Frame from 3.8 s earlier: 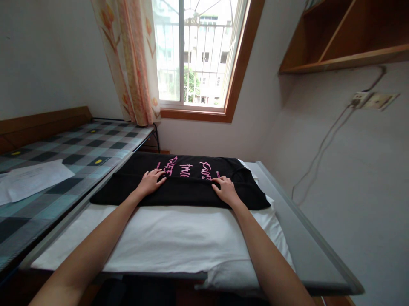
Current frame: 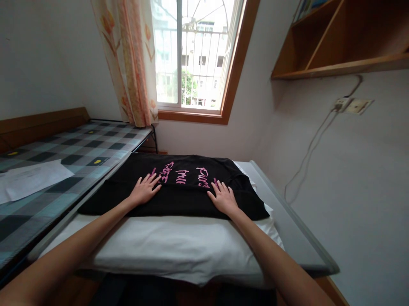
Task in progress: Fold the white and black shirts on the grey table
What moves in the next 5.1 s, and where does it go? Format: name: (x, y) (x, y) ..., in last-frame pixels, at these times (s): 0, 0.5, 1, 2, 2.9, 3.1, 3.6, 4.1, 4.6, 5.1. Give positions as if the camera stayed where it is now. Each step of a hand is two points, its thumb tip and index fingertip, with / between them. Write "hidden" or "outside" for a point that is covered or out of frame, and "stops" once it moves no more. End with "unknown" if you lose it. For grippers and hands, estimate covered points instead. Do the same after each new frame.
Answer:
black T-shirt with pink lettering: (181, 186) (180, 192) (178, 193) (176, 199) (176, 196) stops
white T-shirt: (176, 241) (173, 250) (169, 253) stops
left hand: (161, 187)/(161, 177) (162, 189)/(161, 180) (181, 182)/(178, 173) (182, 182)/(179, 173) (181, 181)/(179, 173) (181, 182)/(178, 173) (181, 181)/(179, 173) (181, 182)/(178, 174) (181, 176)/(181, 171) (199, 163)/(198, 160)
right hand: (208, 192)/(212, 183) (206, 200)/(212, 190) (214, 174)/(217, 173) (218, 156)/(222, 159) (220, 150)/(218, 143) (222, 173)/(215, 172) (211, 175)/(214, 167) (205, 183)/(210, 186) (229, 173)/(232, 168) (232, 170)/(229, 167)

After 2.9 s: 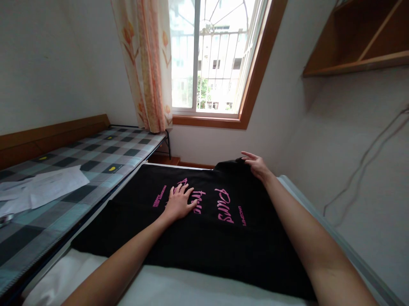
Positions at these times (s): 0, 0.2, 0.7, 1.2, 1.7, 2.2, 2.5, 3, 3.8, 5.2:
left hand: (198, 201)/(194, 189) (197, 201)/(194, 189) (197, 200)/(194, 189) (197, 200)/(194, 189) (197, 193)/(197, 187) (218, 178)/(217, 174) (216, 178)/(217, 173) (213, 180)/(218, 173) (212, 187)/(216, 179) (233, 196)/(233, 184)
right hand: (244, 163)/(241, 153) (250, 195)/(239, 191) (233, 194)/(236, 183) (228, 208)/(234, 211) (256, 193)/(259, 186) (260, 188)/(255, 184) (261, 187)/(254, 184) (255, 188)/(253, 181) (255, 188)/(249, 185) (240, 189)/(241, 192)

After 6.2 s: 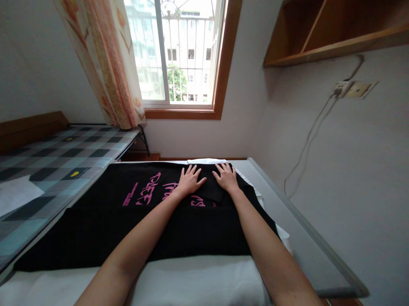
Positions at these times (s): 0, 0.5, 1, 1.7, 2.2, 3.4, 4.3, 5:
left hand: (206, 179)/(202, 169) (193, 170)/(190, 166) (189, 171)/(190, 164) (202, 178)/(200, 168) (197, 174)/(196, 166) unknown
right hand: (213, 172)/(216, 165) (219, 169)/(222, 165) (226, 171)/(226, 165) (209, 174)/(214, 167) unknown

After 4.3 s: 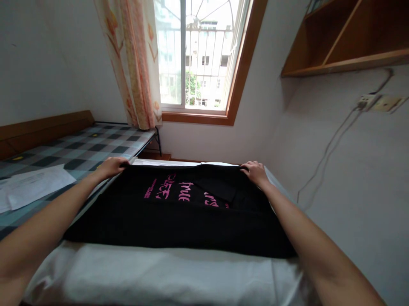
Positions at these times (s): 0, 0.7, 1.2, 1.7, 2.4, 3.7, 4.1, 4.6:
black T-shirt with pink lettering: (183, 205) (181, 210) (181, 211) (182, 213) (185, 209) (183, 211) (181, 210) (186, 188)
white T-shirt: (176, 272) (176, 272) (176, 272) (176, 272) (176, 272) (176, 272) (176, 266) (184, 231)
left hand: (126, 168)/(129, 168) (103, 192)/(109, 192) (98, 196)/(105, 194) (118, 209)/(125, 197) (125, 184)/(127, 180) (151, 233)/(161, 206) (155, 240)/(164, 212) (168, 208)/(172, 190)
right hand: (242, 170)/(240, 168) (263, 201)/(256, 198) (265, 208)/(259, 205) (256, 217)/(250, 209) (250, 197)/(250, 189) (239, 252)/(233, 217) (233, 250)/(228, 220) (226, 212)/(224, 193)

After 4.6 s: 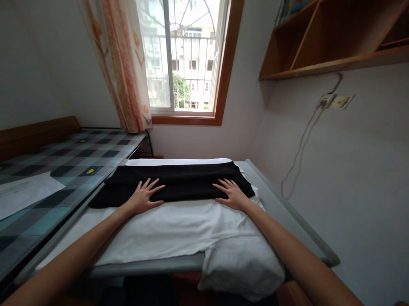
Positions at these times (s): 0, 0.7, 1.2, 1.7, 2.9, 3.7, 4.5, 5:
left hand: (162, 203)/(165, 186) (157, 181)/(161, 177) (167, 182)/(167, 178) (202, 175)/(202, 173) (205, 174)/(206, 175) stops
right hand: (216, 201)/(213, 185) (229, 174)/(226, 169) (234, 173)/(232, 170) (235, 171)/(233, 166) (231, 170)/(231, 167) (223, 172)/(219, 171) (237, 174)/(233, 172) (237, 173)/(233, 170)

